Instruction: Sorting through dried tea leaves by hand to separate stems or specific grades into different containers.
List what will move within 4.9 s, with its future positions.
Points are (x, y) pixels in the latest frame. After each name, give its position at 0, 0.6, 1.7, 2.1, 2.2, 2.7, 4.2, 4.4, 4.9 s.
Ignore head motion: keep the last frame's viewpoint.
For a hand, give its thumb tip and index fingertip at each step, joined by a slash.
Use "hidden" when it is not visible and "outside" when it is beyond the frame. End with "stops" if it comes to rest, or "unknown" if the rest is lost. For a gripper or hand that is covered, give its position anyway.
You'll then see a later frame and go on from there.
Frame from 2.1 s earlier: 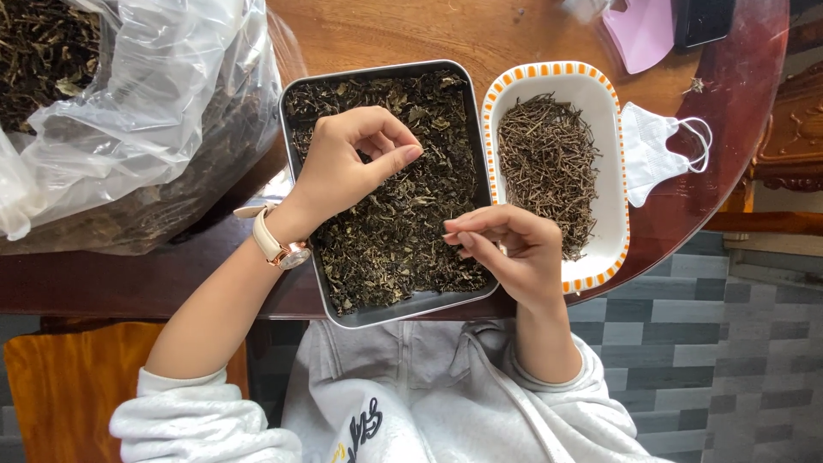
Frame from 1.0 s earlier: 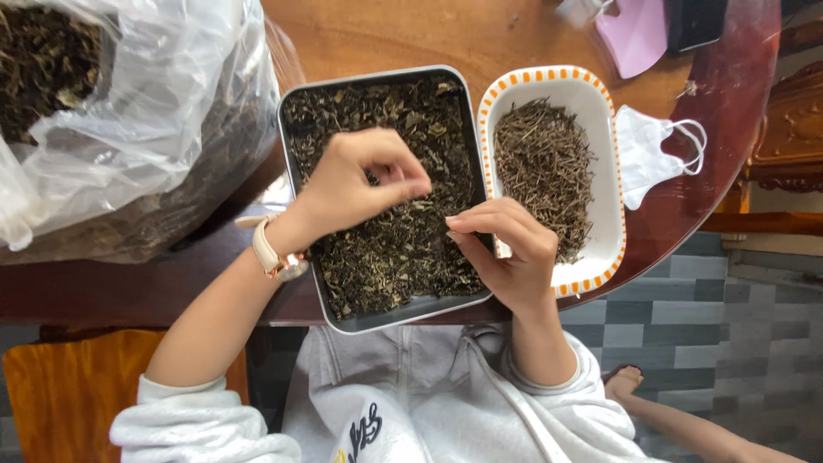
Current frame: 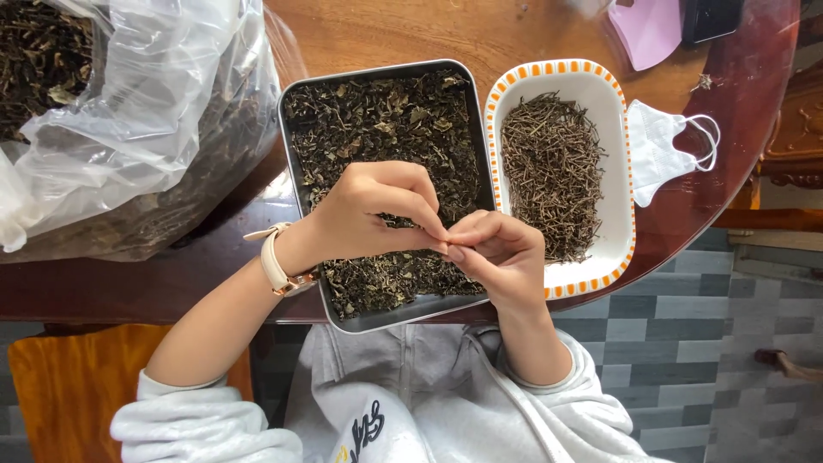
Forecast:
small dried tea stem: (447, 243) (556, 193) hidden hidden hidden hidden hidden hidden hidden
left hand: (450, 239)/(441, 240) (403, 212)/(403, 201) (402, 244)/(405, 220) (392, 175)/(388, 179) (385, 167)/(379, 173) (385, 157)/(377, 166) (394, 213)/(393, 216) (389, 231)/(388, 230) (393, 239)/(389, 234)
right hand: (444, 252)/(457, 245) (557, 193)/(561, 196) (460, 290)/(449, 250) (422, 273)/(407, 211) (412, 265)/(393, 209) (434, 254)/(419, 233) (421, 245)/(423, 239) (431, 238)/(434, 234) (427, 234)/(435, 239)

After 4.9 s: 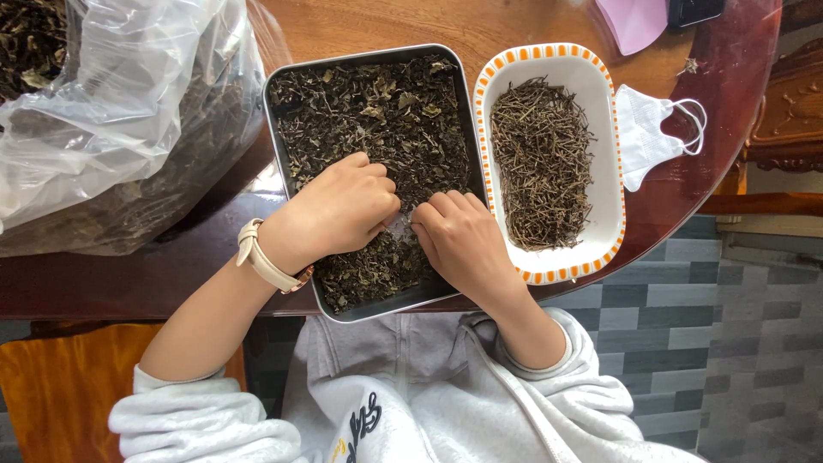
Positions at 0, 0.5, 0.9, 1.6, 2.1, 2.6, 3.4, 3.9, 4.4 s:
left hand: (383, 229)/(379, 224) (397, 209)/(389, 209) (396, 203)/(389, 204) (391, 203)/(388, 203) (388, 193)/(378, 196) (381, 208)/(374, 208) (375, 237)/(370, 239) (346, 228)/(344, 228) (336, 223)/(333, 219)
right hand: (417, 222)/(425, 227) (426, 217)/(429, 222) (416, 219)/(422, 225) (423, 230)/(428, 229) (439, 210)/(439, 211) (427, 230)/(427, 219) (403, 269)/(394, 256) (377, 286)/(350, 253) (356, 293)/(332, 255)

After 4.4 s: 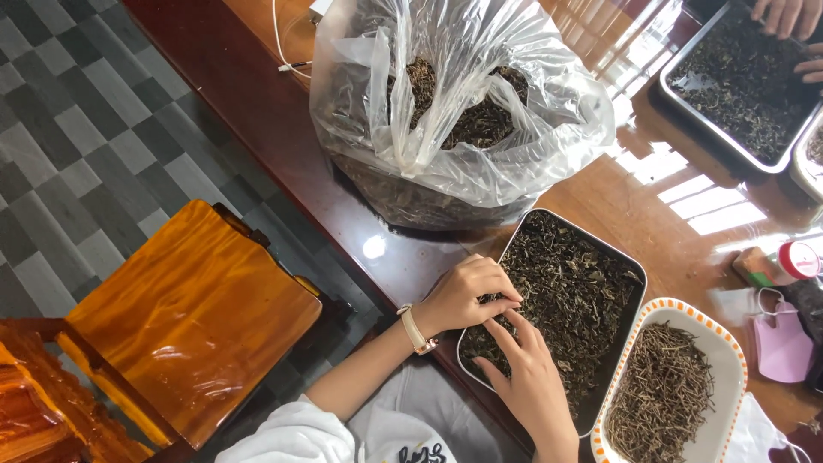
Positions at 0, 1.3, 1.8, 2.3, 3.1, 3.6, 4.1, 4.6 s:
right hand: (477, 358)/(486, 321) (520, 346)/(521, 329) (478, 360)/(482, 335) (572, 351)/(572, 338) (509, 337)/(515, 336) (547, 338)/(547, 339) (508, 337)/(513, 341) (543, 344)/(540, 342)

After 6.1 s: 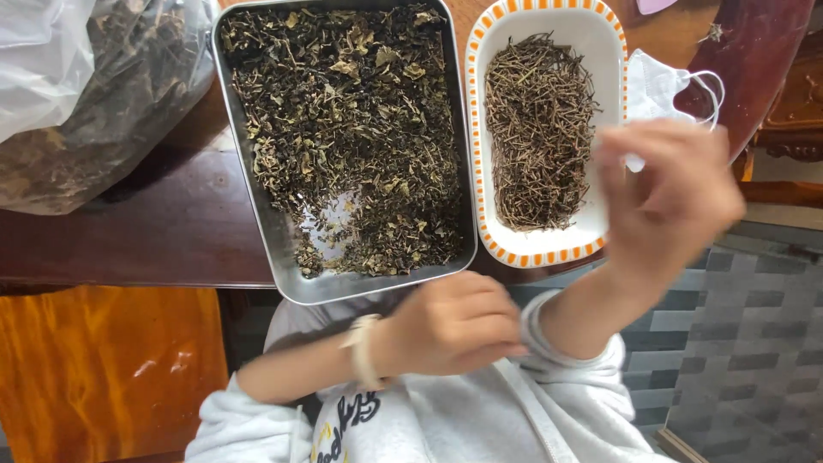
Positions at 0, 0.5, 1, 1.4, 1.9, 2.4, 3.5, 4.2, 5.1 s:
left hand: (525, 347)/(516, 332) (643, 359)/(629, 329) (524, 360)/(499, 344) (372, 204)/(370, 211) (427, 244)/(439, 252) (356, 164)/(354, 184) (380, 219)/(366, 217) (369, 219)/(376, 221) (370, 218)/(358, 230)

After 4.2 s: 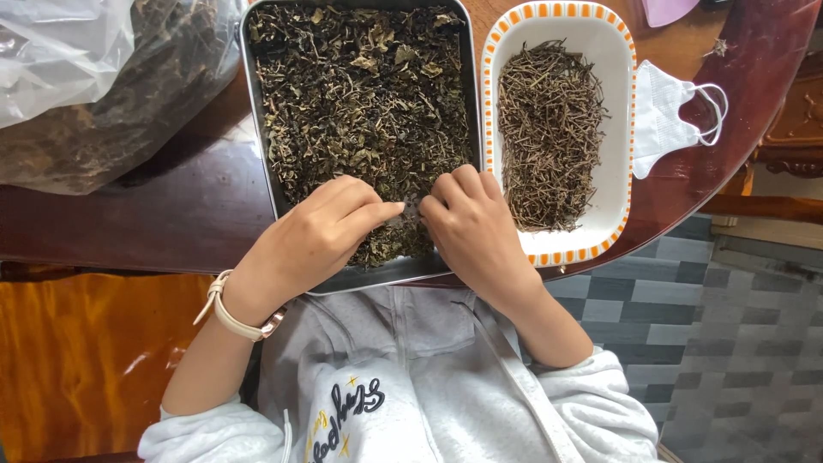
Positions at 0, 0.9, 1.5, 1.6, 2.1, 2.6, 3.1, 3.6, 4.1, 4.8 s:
left hand: (380, 215)/(388, 217) (381, 214)/(369, 225) (382, 217)/(370, 226) (382, 217)/(370, 226) (388, 223)/(380, 227) (413, 234)/(400, 235) (414, 225)/(422, 196) (406, 207)/(408, 206) (404, 223)/(393, 227) (400, 248)/(400, 246)
right hand: (430, 214)/(433, 216) (419, 207)/(423, 219) (423, 198)/(430, 216) (424, 200)/(428, 214) (424, 216)/(428, 219) (427, 241)/(415, 243) (495, 207)/(488, 207) (532, 198)/(529, 189) (453, 233)/(448, 235) (414, 246)/(415, 246)

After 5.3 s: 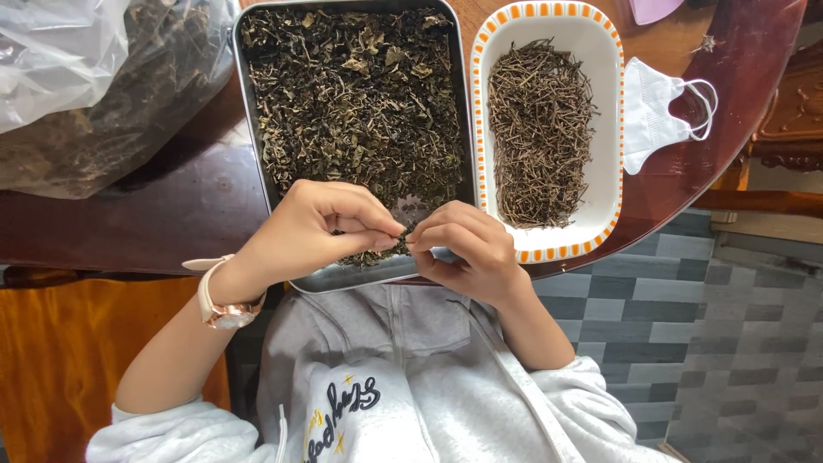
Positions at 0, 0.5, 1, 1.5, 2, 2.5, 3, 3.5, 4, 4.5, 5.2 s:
dried tea leaf with stem: (404, 239) (401, 242) (535, 190) hidden hidden hidden hidden hidden hidden hidden hidden
left hand: (386, 239)/(400, 227) (396, 250)/(403, 230) (426, 275)/(423, 251) (429, 262)/(413, 284) (419, 262)/(407, 290) (377, 246)/(373, 248) (341, 221)/(354, 224) (359, 233)/(375, 233) (359, 240)/(372, 228) (339, 228)/(353, 232) (342, 224)/(335, 227)
right hand: (409, 235)/(412, 249) (412, 239)/(410, 256) (535, 195)/(531, 196) (492, 231)/(497, 229) (492, 237)/(496, 234) (498, 220)/(506, 215) (440, 245)/(427, 201) (412, 241)/(398, 210) (401, 233)/(387, 215) (408, 235)/(402, 224) (394, 224)/(388, 224)

